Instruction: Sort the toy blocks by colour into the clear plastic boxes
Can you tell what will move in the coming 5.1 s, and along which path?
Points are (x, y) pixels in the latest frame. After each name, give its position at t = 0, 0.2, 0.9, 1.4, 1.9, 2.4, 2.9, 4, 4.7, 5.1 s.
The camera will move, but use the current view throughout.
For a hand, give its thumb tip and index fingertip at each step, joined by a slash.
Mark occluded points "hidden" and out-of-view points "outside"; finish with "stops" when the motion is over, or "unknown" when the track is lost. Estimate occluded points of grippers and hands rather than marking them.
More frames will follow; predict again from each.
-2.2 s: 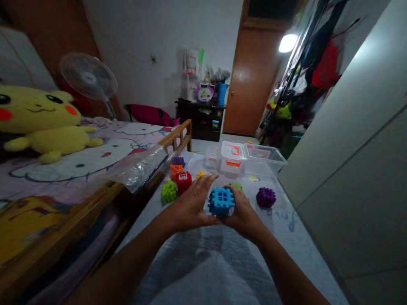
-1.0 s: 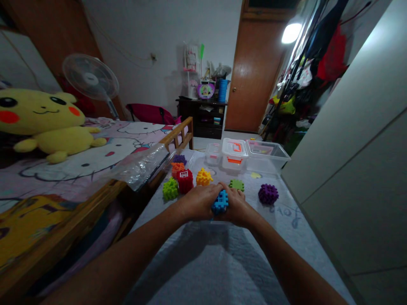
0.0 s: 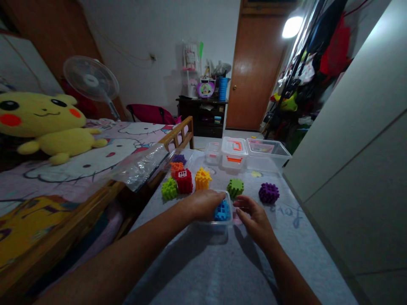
stack of blue toy blocks: (221, 210) (222, 211) (219, 211) (218, 210) (216, 212) (226, 166) (205, 134) (197, 145) (197, 148) (197, 139)
clear lidless plastic box: (215, 218) (215, 218) (215, 210) (215, 211) (213, 210) (223, 161) (205, 131) (197, 143) (197, 147) (196, 138)
left hand: (218, 221)/(225, 203) (214, 220)/(226, 204) (204, 203)/(203, 191) (192, 196)/(203, 193) (193, 194)/(203, 193) (215, 207)/(220, 197) (215, 212)/(222, 197) (219, 210)/(223, 199) stops
right hand: (237, 209)/(236, 199) (234, 212)/(233, 202) (223, 227)/(230, 191) (226, 228)/(224, 187) (220, 232)/(219, 187) (230, 173)/(230, 142) (203, 136)/(211, 121) (194, 146)/(201, 134) (194, 149)/(200, 141) (195, 140)/(202, 129)

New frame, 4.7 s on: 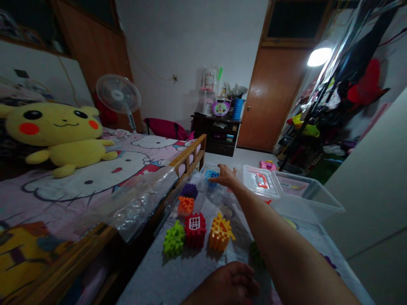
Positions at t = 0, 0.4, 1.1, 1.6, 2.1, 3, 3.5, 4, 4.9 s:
stack of blue toy blocks: (212, 177) (214, 168) (146, 285) (147, 297) stops
clear lidless plastic box: (212, 175) (213, 166) (139, 287) (142, 302) (141, 294) stops
clear box with pink latches: (232, 191) (232, 191) (232, 191) (232, 191) (232, 191) (232, 191) (232, 191) (233, 184) (230, 179)
right hand: (210, 179)/(216, 168) (212, 169)/(221, 156) outside/(164, 233) outside/(162, 257) (235, 264)/(234, 236) (234, 197)/(227, 193) (235, 194)/(228, 192) (232, 189)/(228, 187) (235, 190)/(231, 183)

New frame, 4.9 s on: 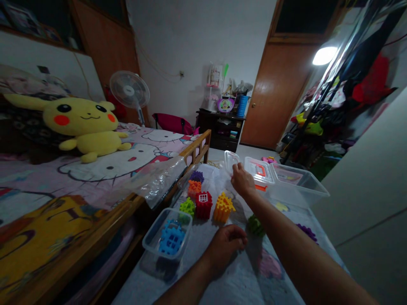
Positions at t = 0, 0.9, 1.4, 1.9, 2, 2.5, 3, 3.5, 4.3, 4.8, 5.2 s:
stack of blue toy blocks: (171, 238) (171, 238) (171, 238) (171, 238) (171, 238) (171, 238) (177, 242) (175, 252) (166, 255) stops
clear lidless plastic box: (168, 236) (168, 236) (168, 236) (168, 236) (168, 236) (168, 236) (172, 242) (171, 253) (162, 251) stops
clear box with pink latches: (233, 166) (258, 268) (253, 263) (253, 263) (253, 263) (253, 263) (253, 263) (253, 263) (254, 268) stops
clear plastic lid with handle: (233, 161) (259, 259) (255, 253) (255, 253) (255, 253) (255, 253) (255, 253) (255, 253) (255, 262) (260, 265) (257, 266)
left hand: (243, 246)/(245, 237) (225, 228)/(236, 232) (217, 225)/(216, 219) (211, 226)/(198, 215) (210, 225)/(198, 216) (218, 246)/(222, 221) (168, 258)/(190, 214) (166, 267)/(191, 223) (238, 244)/(235, 232) (239, 248)/(236, 244) (237, 246)/(236, 244)
right hand: (237, 176)/(233, 171) (299, 290)/(282, 274) (294, 284)/(287, 260) (290, 282)/(284, 259) (287, 284)/(283, 257) (288, 282)/(283, 255) (287, 282)/(283, 256) (285, 285)/(283, 255) (278, 287)/(276, 247) (280, 263)/(275, 251) (282, 262)/(273, 255)

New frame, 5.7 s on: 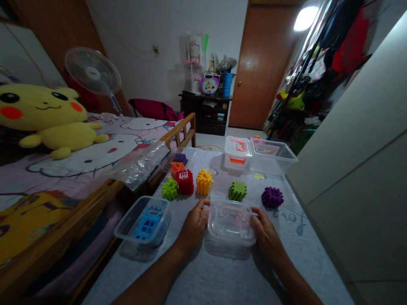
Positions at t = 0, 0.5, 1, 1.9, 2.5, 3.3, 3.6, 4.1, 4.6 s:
clear plastic lid with handle: (231, 221) (231, 221) (231, 221) (254, 212) (286, 232) (282, 235) (276, 235) (273, 234) (272, 236)
left hand: (209, 207)/(213, 207) (214, 208)/(214, 210) (214, 227)/(210, 194) (219, 243)/(212, 193) (215, 252)/(211, 195) (222, 255)/(220, 202) (221, 259)/(220, 201) (218, 238)/(217, 199) (212, 209)/(217, 202)
right hand: (251, 215)/(246, 211) (252, 214)/(245, 211) (240, 245)/(251, 202) (265, 228)/(262, 203) (305, 250)/(289, 217) (296, 249)/(288, 217) (286, 250)/(282, 220) (286, 219)/(285, 215) (284, 217)/(284, 213)

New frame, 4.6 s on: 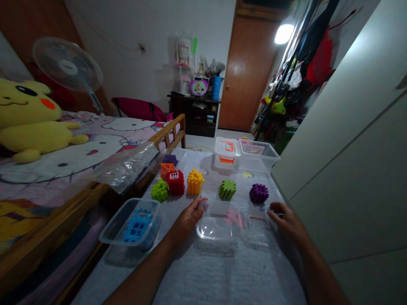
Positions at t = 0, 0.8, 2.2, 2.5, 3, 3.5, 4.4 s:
stack of purple toy blocks: (259, 191) (257, 192) (257, 192) (256, 192) (256, 193) (256, 192) (221, 215)
right hand: (269, 210)/(269, 207) (260, 203)/(254, 184) (259, 202)/(253, 190) (258, 201)/(254, 190) (257, 202)/(251, 192) (258, 201)/(254, 191) (222, 228)/(218, 210)

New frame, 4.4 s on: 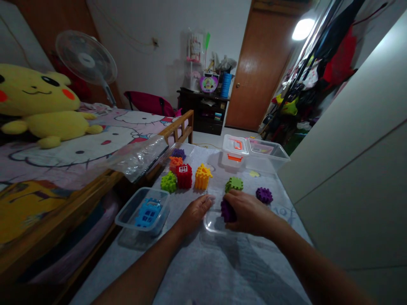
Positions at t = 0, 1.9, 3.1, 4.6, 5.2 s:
stack of purple toy blocks: (228, 210) (217, 220) stops
stack of purple toy blocks: (264, 196) (264, 196) (264, 196) (234, 215) (230, 221)
left hand: (213, 199)/(218, 199) (213, 200)/(217, 206) stops
right hand: (229, 223)/(226, 206) (229, 215)/(218, 212) (220, 222)/(220, 216) (242, 227)/(230, 214) (233, 220)/(228, 215)

